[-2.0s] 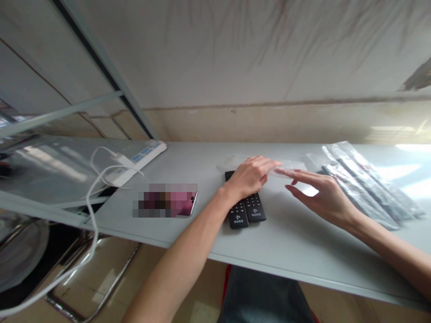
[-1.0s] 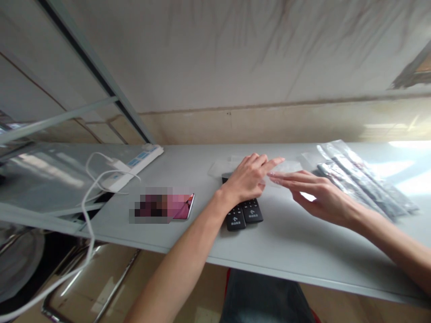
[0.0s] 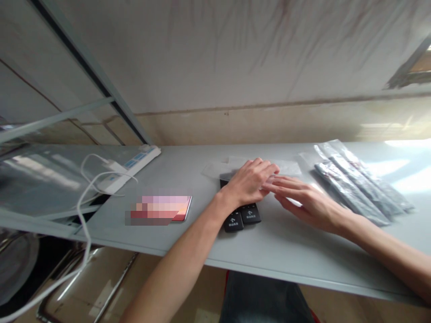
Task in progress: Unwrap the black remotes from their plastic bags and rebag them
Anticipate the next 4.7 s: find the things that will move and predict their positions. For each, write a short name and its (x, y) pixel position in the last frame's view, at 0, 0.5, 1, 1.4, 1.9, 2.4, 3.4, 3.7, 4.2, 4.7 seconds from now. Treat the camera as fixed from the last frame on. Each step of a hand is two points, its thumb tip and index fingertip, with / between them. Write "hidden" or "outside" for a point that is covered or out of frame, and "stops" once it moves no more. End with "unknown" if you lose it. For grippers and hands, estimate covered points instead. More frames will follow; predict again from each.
black remote control: (248, 205) (248, 205) (248, 205) (253, 202) (270, 195) (297, 172) (278, 176) (272, 177) (266, 172) (266, 170)
clear plastic bag: (240, 171) (235, 171) (235, 171) (232, 170) (233, 169) (233, 169) (234, 169) (233, 173) (229, 168) (243, 167)
left hand: (268, 183)/(275, 179) (262, 175)/(264, 172) (259, 175)/(266, 173) (260, 176)/(264, 179) (260, 171)/(264, 171) (258, 174)/(264, 170) (260, 176)/(262, 172) (267, 176)/(265, 173) (250, 170)/(260, 167) (270, 181)/(281, 160)
right hand: (280, 197)/(259, 188) (290, 198)/(268, 199) (270, 216)/(260, 220) (270, 213)/(264, 217) (280, 205)/(274, 201) (315, 159)/(312, 157) unknown

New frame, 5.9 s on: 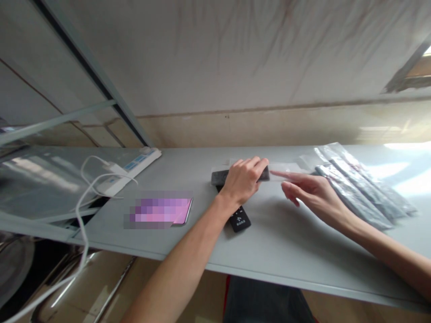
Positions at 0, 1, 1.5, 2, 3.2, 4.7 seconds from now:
black remote control: (240, 176) (327, 168) (319, 178) (321, 184) (316, 181) (316, 181)
clear plastic bag: (243, 175) (325, 160) (314, 171) (317, 177) (313, 176) (313, 176)
clear plastic bag: (269, 169) (269, 169) (269, 169) (269, 169) (260, 169) (262, 158)
left hand: (255, 174)/(265, 171) (279, 198)/(274, 165) unknown
right hand: (283, 183)/(272, 176) (322, 148)/(330, 146) (302, 168)/(309, 142) (301, 172)/(295, 148) (284, 186)/(272, 172) (282, 189)/(281, 152)

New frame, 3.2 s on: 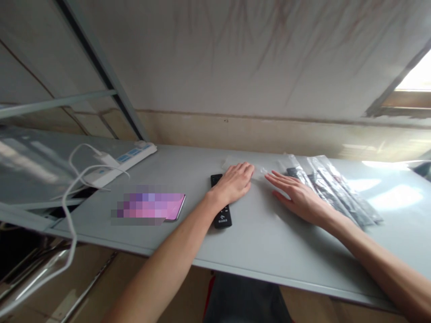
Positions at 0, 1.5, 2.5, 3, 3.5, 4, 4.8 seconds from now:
clear plastic bag: (253, 171) (257, 160) (266, 178) (267, 177) (266, 181) (245, 171) (251, 171)
left hand: (247, 180)/(252, 178) (257, 161)/(258, 164) (239, 170)/(261, 160) (247, 177)/(265, 164) (257, 180)/(272, 172) (252, 170)/(254, 173) (238, 178)/(267, 168)
right hand: (274, 189)/(263, 176) (271, 191)/(274, 158) (278, 181)/(276, 174) (277, 183)/(272, 166) (275, 182)/(274, 173) (279, 178)/(282, 173) (279, 178)/(283, 163)

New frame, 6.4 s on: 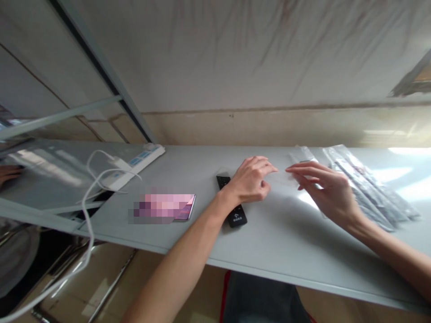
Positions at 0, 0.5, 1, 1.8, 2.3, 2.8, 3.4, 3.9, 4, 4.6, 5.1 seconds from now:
clear plastic bag: (259, 176) (254, 173) (249, 170) (247, 171) (249, 170) (249, 175) (250, 177) (248, 177) (246, 179) stops
left hand: (265, 183)/(279, 173) (260, 171)/(270, 174) (256, 174)/(270, 174) (256, 174)/(269, 174) (255, 175)/(272, 171) (265, 185)/(276, 182) (277, 185)/(272, 183) (274, 183)/(274, 185) (268, 179)/(272, 184) (275, 184)/(276, 186) (276, 187)/(281, 180)
right hand: (295, 176)/(287, 174) (291, 177)/(296, 174) (288, 186)/(277, 176) (285, 193)/(274, 193) (292, 185)/(285, 179) (284, 189)/(281, 179) (282, 192)/(276, 176) (292, 183)/(283, 185) (295, 182)/(283, 181) (288, 185)/(285, 187) (289, 184)/(285, 185)

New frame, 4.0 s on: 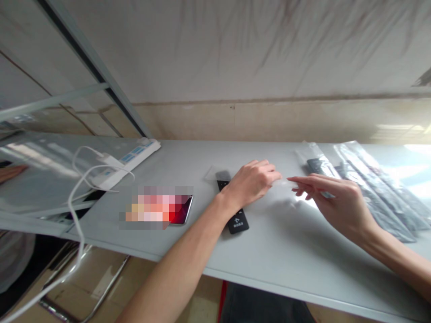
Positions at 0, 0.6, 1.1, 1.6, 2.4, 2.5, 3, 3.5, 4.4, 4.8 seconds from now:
left hand: (273, 179)/(276, 185) (281, 185)/(281, 187) (282, 188)/(286, 181) (272, 178)/(276, 186) (258, 177)/(277, 176) (250, 178)/(279, 169) (276, 183)/(284, 177) (276, 183)/(284, 177) (274, 186)/(280, 186) (274, 189)/(278, 193)
right hand: (304, 184)/(290, 183) (296, 188)/(292, 190) (297, 187)/(293, 188) (298, 187)/(297, 184) (292, 188)/(290, 192) (299, 186)/(296, 187) (291, 193)/(279, 186) (292, 192)/(281, 185) (283, 209)/(266, 192) (281, 210)/(265, 199)

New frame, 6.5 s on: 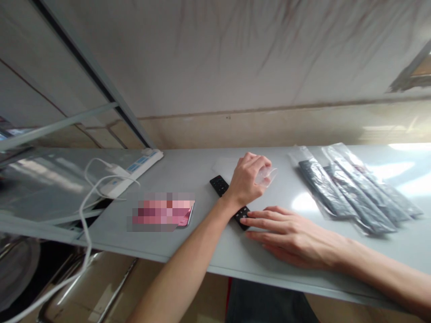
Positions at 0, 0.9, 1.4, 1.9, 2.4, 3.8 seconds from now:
black remote control: (232, 202) (248, 212) (252, 209) (268, 196) (305, 168) (298, 174)
clear plastic bag: (245, 170) (235, 166) (235, 166) (232, 166) (237, 171) (235, 173)
left hand: (266, 174)/(270, 172) (253, 166)/(260, 164) (252, 163)/(258, 163) (249, 162)/(254, 161) (259, 174)/(264, 171) (264, 181)/(265, 177)
right hand: (268, 241)/(249, 239) (270, 209)/(268, 206) (270, 208)/(271, 206) (287, 181)/(288, 187) (329, 154)/(329, 155) (315, 155)/(317, 168)

